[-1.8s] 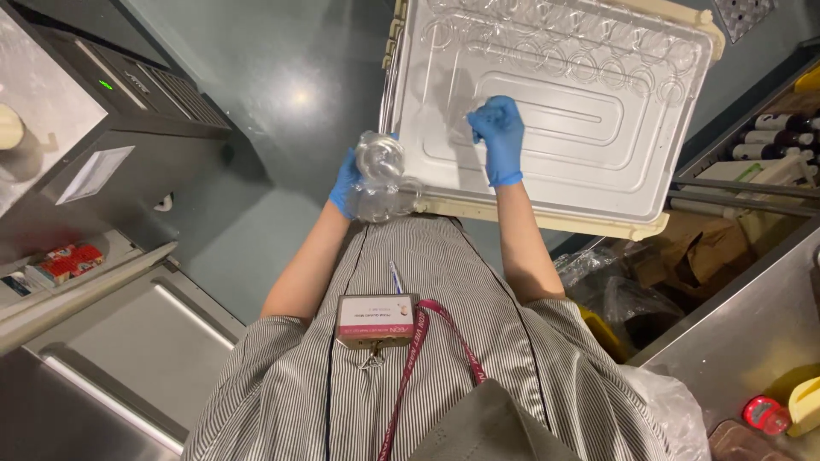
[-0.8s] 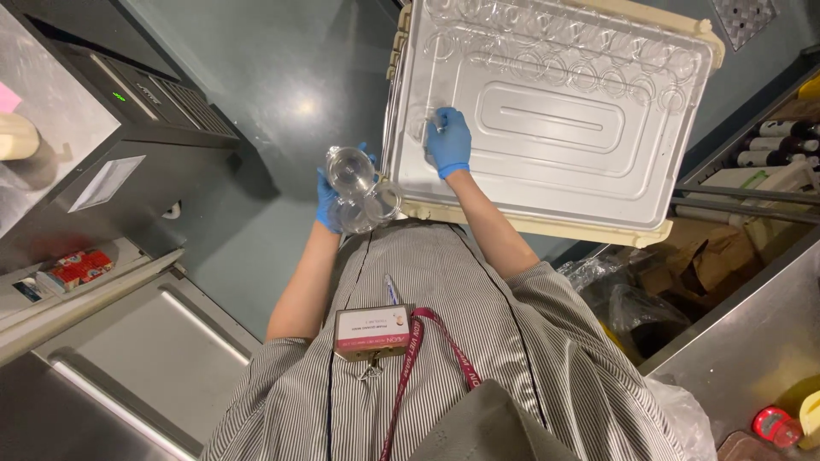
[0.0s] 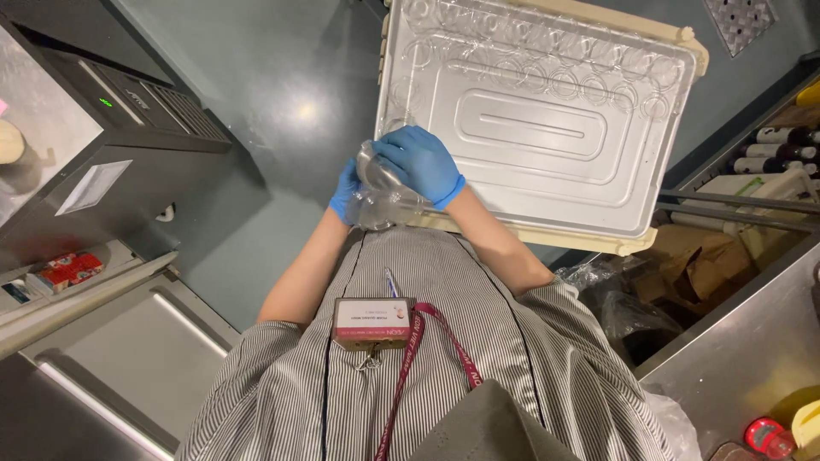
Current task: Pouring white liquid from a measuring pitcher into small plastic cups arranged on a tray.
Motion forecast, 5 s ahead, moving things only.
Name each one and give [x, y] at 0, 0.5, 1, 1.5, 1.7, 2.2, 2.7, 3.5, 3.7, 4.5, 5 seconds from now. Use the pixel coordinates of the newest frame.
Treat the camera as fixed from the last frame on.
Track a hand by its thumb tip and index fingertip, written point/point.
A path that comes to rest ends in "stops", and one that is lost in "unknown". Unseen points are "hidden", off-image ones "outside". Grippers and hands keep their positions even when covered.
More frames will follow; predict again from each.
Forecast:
stack of clear plastic cups: [381, 187] [390, 183] [366, 176] [366, 181] [370, 182] [384, 173] [402, 189] [409, 180] [409, 177] [410, 187] [414, 191]
small clear plastic cup: [379, 159] [446, 147] [437, 130] [444, 129] [446, 136] [442, 124] stops
small clear plastic cup: hidden hidden hidden hidden hidden hidden [419, 140] [474, 137] [471, 138] [474, 123] [474, 123]
left hand: [349, 158]/[380, 151] [359, 154]/[397, 146] [334, 151]/[373, 138] [339, 151]/[366, 142] [349, 152]/[375, 150] [362, 142]/[391, 138] [390, 157]/[411, 157] [391, 147]/[415, 146] [393, 147]/[420, 140] [396, 156]/[421, 159] [404, 155]/[429, 156]
right hand: [385, 162]/[375, 147] [461, 141]/[463, 137] [442, 138]/[430, 151] [457, 130]/[463, 119] [464, 134]/[464, 125] [456, 127]/[469, 111] [426, 161]/[427, 153] [479, 146]/[483, 141] [476, 142]/[483, 139] [458, 148]/[466, 129] [459, 164]/[466, 158]

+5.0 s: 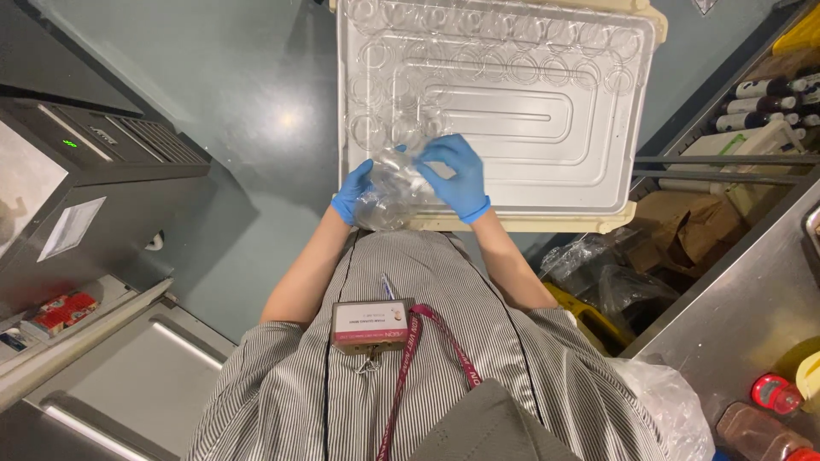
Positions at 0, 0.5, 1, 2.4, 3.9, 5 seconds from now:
stack of clear plastic cups: [387, 192] [377, 189] [371, 192] [387, 192] [385, 189] [408, 199]
small clear plastic cup: [407, 160] [476, 133] [490, 131] [463, 128] stops
small clear plastic cup: hidden hidden hidden [402, 153] [497, 139] [505, 133]
left hand: [371, 158]/[398, 156] [357, 157]/[390, 148] [350, 161]/[386, 150] [372, 159]/[399, 157] [368, 162]/[402, 150] [407, 169]/[429, 176]
right hand: [420, 162]/[427, 156] [486, 137]/[481, 139] [484, 137]/[494, 157] [406, 163]/[404, 142] [512, 147]/[514, 143] [442, 169]/[446, 161]

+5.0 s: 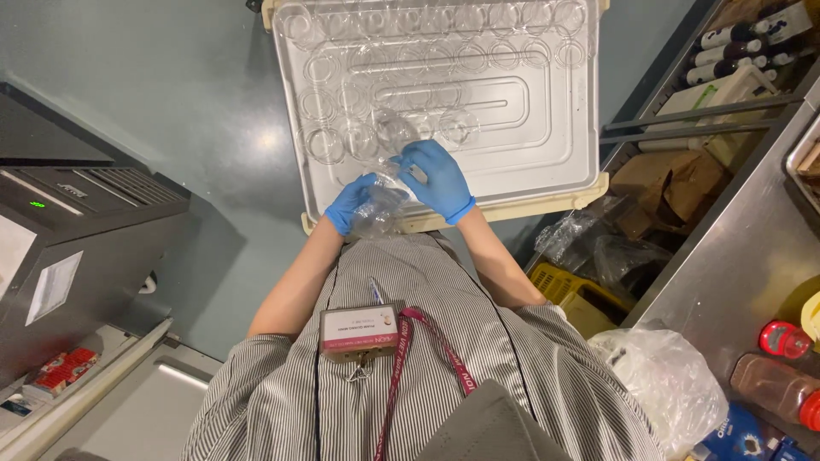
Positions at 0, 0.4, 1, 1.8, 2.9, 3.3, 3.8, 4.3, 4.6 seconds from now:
small clear plastic cup: [396, 136] [449, 140] [488, 128] [480, 126] stops
small clear plastic cup: hidden hidden hidden [397, 135] [512, 131] [517, 122] stops
small clear plastic cup: hidden hidden hidden hidden hidden [412, 136] [455, 137] [542, 130] [532, 125]
left hand: [373, 175]/[397, 178] [361, 169]/[392, 160] [347, 170]/[382, 155] [380, 174]/[400, 173] [361, 169]/[389, 153] [382, 174]/[401, 164] [377, 169]/[398, 154] [362, 171]/[388, 160] [366, 171]/[390, 159]
right hand: [400, 171]/[403, 162] [464, 143]/[469, 137] [498, 135]/[508, 130] [398, 171]/[395, 157] [534, 125]/[533, 130] [439, 149]/[438, 131] [473, 134]/[480, 123] [558, 124]/[562, 117] [551, 118]/[557, 114]

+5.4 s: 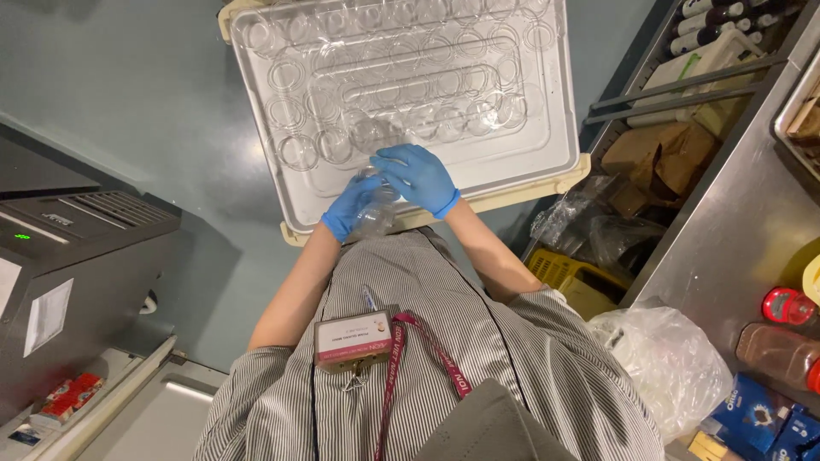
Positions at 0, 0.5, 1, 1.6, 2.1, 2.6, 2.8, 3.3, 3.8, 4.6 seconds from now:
stack of clear plastic cups: [375, 205] [364, 201] [365, 204] [303, 234] [137, 352] [82, 379] [49, 378] outside outside outside
translucent measuring pitcher: hidden hidden hidden hidden outside outside outside outside [197, 256] [303, 141]
small clear plastic cup: [377, 141] [558, 84] [544, 115] [314, 141] [100, 337] hidden hidden hidden hidden hidden
left hand: [378, 179]/[389, 174] [356, 169]/[370, 158] [350, 189]/[370, 175] [292, 225]/[307, 194] [129, 343]/[130, 316] [66, 381]/[73, 370] [32, 381]/[38, 373] outside outside [137, 171]/[121, 156]
right hand: [388, 180]/[375, 159] [555, 95]/[564, 84] [564, 107]/[568, 102] [349, 158]/[336, 146] [88, 330]/[70, 322] outside outside outside [195, 303]/[199, 298] [311, 183]/[312, 195]

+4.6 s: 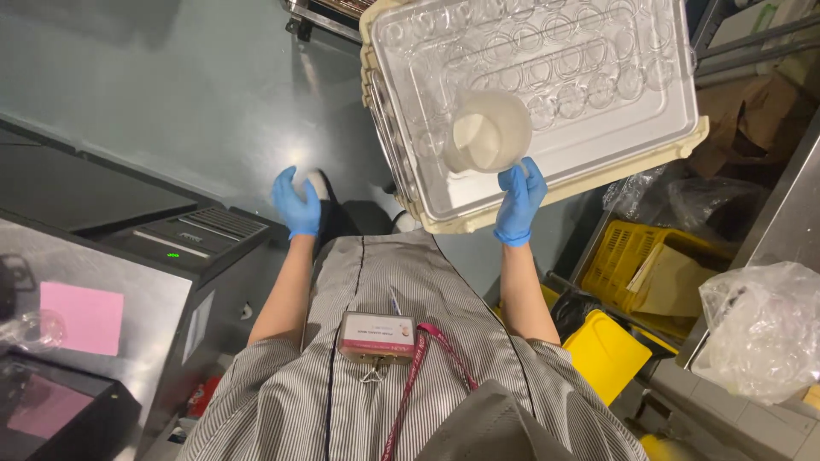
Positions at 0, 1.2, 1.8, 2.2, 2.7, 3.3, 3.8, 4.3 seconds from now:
translucent measuring pitcher: [489, 132] [455, 27] [403, 4] [439, 6] [416, 62] [364, 44] [375, 33] [374, 22]
left hand: [308, 179]/[295, 167] [367, 2]/outside outside outside outside [336, 0]/[306, 22] outside outside
right hand: [514, 169]/[510, 181] [413, 78]/[408, 69] [360, 61]/[362, 46] [393, 88]/[416, 73] [381, 68]/[433, 34] [459, 112]/[503, 97] [504, 206]/[539, 213] [505, 206]/[536, 212]

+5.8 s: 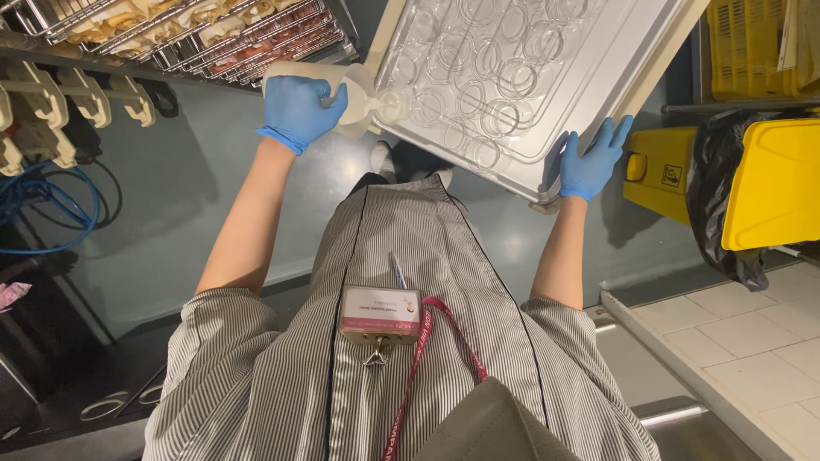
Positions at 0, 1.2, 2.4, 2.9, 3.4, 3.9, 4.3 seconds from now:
translucent measuring pitcher: [336, 100] [341, 99] [347, 46] [347, 44] [346, 44] [371, 31] outside
left hand: [342, 87]/[323, 106] [336, 82]/[318, 102] [371, 36]/[348, 50] [373, 34]/[349, 47] [370, 33]/[347, 47] [362, 6]/[344, 21] outside

